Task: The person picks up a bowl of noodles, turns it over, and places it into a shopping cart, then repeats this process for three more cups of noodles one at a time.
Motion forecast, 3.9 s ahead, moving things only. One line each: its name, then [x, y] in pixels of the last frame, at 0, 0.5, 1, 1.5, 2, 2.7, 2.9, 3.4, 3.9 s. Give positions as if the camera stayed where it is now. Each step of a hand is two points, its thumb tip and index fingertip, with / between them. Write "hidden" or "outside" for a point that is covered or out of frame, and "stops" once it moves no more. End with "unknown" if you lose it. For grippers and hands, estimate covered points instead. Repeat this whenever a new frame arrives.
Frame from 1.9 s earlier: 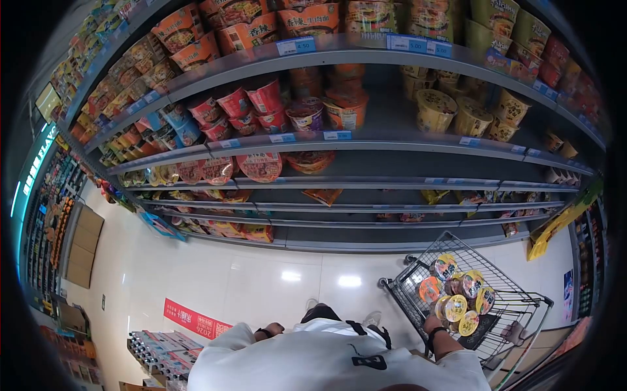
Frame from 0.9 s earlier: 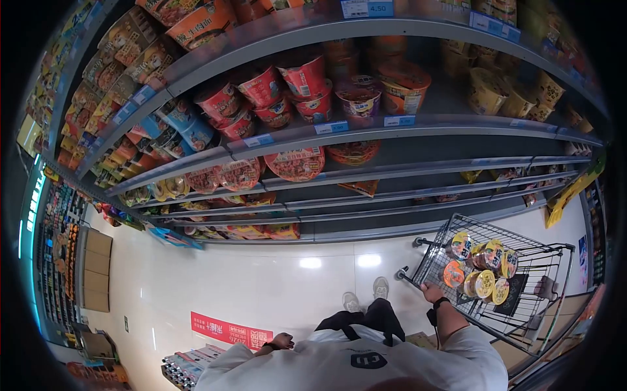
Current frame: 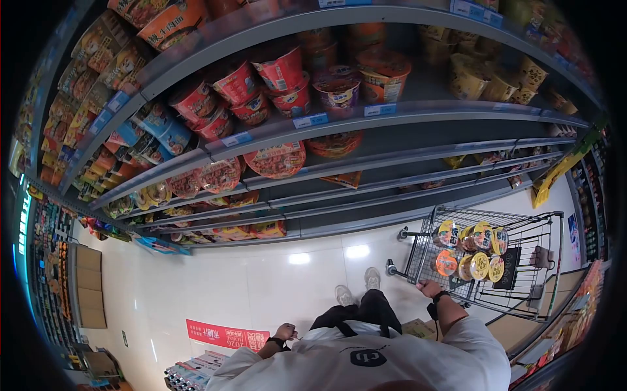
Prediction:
orange noodle bowl: [384, 78] [384, 78] [384, 78] [384, 78] [384, 78] [397, 64] [416, 65] [407, 114] [383, 178]
metal shopping cart: [480, 256] [481, 262] [485, 261] [495, 260] stops
left hand: [294, 325]/[296, 329] [292, 324]/[295, 329] [296, 319]/[297, 323] [308, 267]/[310, 267] [381, 124]/[377, 110] [404, 98]/[380, 75] [415, 101]/[389, 66] [422, 147]/[378, 103] [379, 226]/[354, 157]
right hand: [415, 286]/[418, 282] [419, 294]/[422, 293] [420, 298]/[424, 297] [439, 233]/[440, 227] [429, 124]/[427, 104] [402, 84]/[412, 46] [422, 89]/[439, 51] [429, 149]/[442, 81] [397, 223]/[394, 154]

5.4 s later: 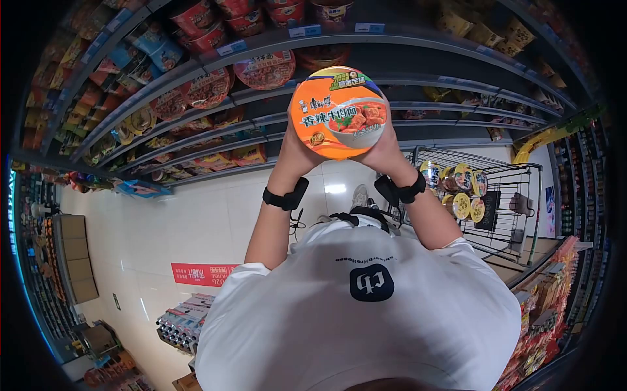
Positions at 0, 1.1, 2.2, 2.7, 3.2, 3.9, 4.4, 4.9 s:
orange noodle bowl: [339, 112] [345, 103] [341, 101] [338, 105] [327, 115] [365, 117] [429, 134] [456, 152]
left hand: [339, 147]/[322, 110] [328, 107]/[321, 91] [333, 119]/[317, 98] [325, 121]/[312, 98] [320, 129]/[311, 112] [360, 123]/[351, 111] [422, 123]/[420, 129] [463, 148]/[453, 150]
right hand: [337, 152]/[366, 86] [368, 104]/[379, 81] [368, 113]/[357, 95] [378, 117]/[362, 97] [353, 138]/[365, 103] [396, 134]/[404, 114] [458, 139]/[452, 133] [488, 158]/[464, 157]

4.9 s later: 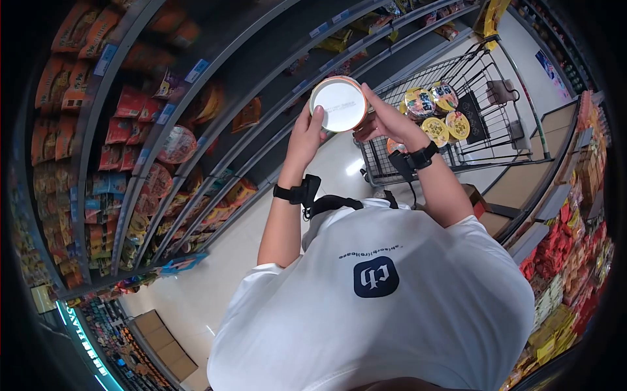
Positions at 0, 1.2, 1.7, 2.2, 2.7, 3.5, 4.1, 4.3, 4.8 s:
orange noodle bowl: [339, 105] [364, 91] [370, 106] [378, 113] [379, 143] [401, 144] [404, 150] stops
metal shopping cart: [446, 117] [446, 117] [446, 117] [446, 117] [446, 117] [446, 117] [446, 117] [446, 117] [433, 122]
left hand: [318, 106]/[325, 108] [346, 97]/[332, 82] [355, 100]/[343, 89] [368, 114]/[350, 91] [381, 128]/[374, 122] [402, 139]/[397, 137] [387, 134]/[382, 127] [367, 125]/[366, 124] [306, 222]/[304, 224]
right hand: [365, 87]/[353, 102] [387, 84]/[383, 76] [391, 92]/[386, 83] [414, 100]/[397, 105] [387, 143]/[400, 136] [403, 145]/[414, 143] [411, 152]/[422, 147] [411, 162]/[413, 159] [399, 173]/[401, 172]

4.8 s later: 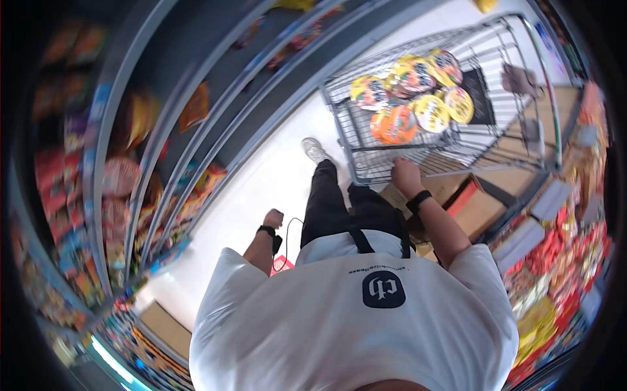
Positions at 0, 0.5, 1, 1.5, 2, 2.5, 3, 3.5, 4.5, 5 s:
red noodle cup: hidden [52, 164] [52, 164] [52, 164] [52, 164] [52, 164] [52, 164] [52, 164] [49, 170] [81, 212]
metal shopping cart: [436, 108] [410, 116] [406, 118] [406, 121] [401, 125] [391, 128] [404, 119] [375, 154] stops
left hand: [283, 216]/[281, 218] [282, 262]/[286, 265] [265, 284]/[269, 285] [254, 276]/[258, 275] [237, 265]/[242, 266] [232, 247]/[236, 246] [231, 246]/[235, 245] [195, 227]/[199, 226] [63, 196]/[48, 196] [90, 227]/[75, 220]
right hand: [390, 169]/[393, 166] [345, 161]/[349, 146] [354, 159]/[357, 154] [345, 169]/[346, 164] [341, 182]/[344, 175] [277, 139]/[281, 136] [297, 143]/[295, 146] [216, 116]/[216, 112] [49, 190]/[33, 167] [86, 244]/[61, 208]

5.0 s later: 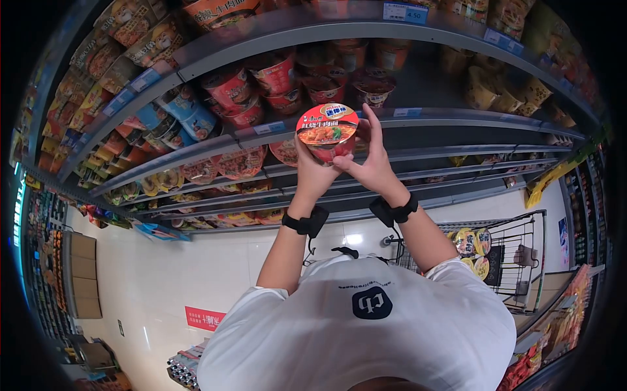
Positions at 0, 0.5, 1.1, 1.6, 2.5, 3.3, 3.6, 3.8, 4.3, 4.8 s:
red noodle cup: [327, 132] [338, 141] [338, 145] [344, 148] [349, 153] [364, 156] [353, 168] [337, 173] [348, 209] [405, 233]
left hand: [351, 157]/[312, 125] [345, 159]/[318, 134] [334, 157]/[324, 141] [336, 159]/[324, 141] [345, 167]/[330, 139] [364, 176]/[345, 152] [344, 179]/[335, 159] [331, 190]/[317, 163] [334, 224]/[335, 194] [389, 258]/[396, 214]
right hand: [338, 159]/[357, 112] [350, 158]/[355, 127] [341, 159]/[356, 130] [347, 153]/[359, 130] [367, 154]/[357, 137] [375, 170]/[381, 145] [369, 177]/[373, 151] [338, 192]/[351, 158] [341, 225]/[366, 199] [392, 253]/[424, 232]

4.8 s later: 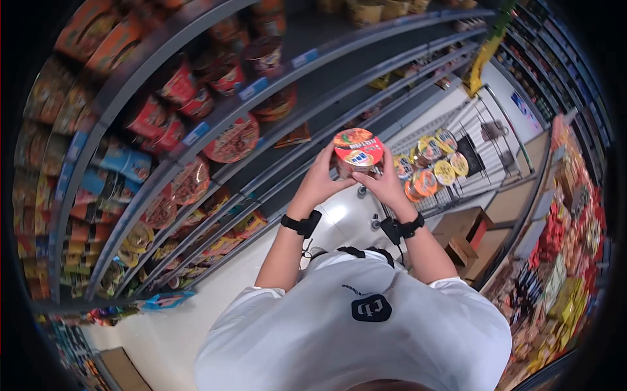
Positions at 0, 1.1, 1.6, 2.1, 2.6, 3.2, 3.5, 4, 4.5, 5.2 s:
red noodle cup: [358, 152] [423, 185] [403, 180] [395, 187] [394, 188] [390, 197] [396, 189] stops
left hand: [357, 180]/[338, 139] [415, 192]/[415, 177] [401, 178]/[398, 171] [394, 184]/[388, 185] [397, 180]/[394, 182] [389, 189]/[386, 193] [395, 177]/[394, 178] [362, 163]/[359, 166] [314, 307]/[311, 308] [277, 288]/[280, 289]
right hand: [356, 175]/[375, 142] [428, 187]/[431, 185] [405, 186]/[408, 188] [399, 187]/[396, 184] [394, 193]/[393, 197] [389, 201]/[389, 204] [394, 197]/[393, 198] [400, 203]/[398, 202] [404, 223]/[402, 222] [388, 198]/[390, 194]

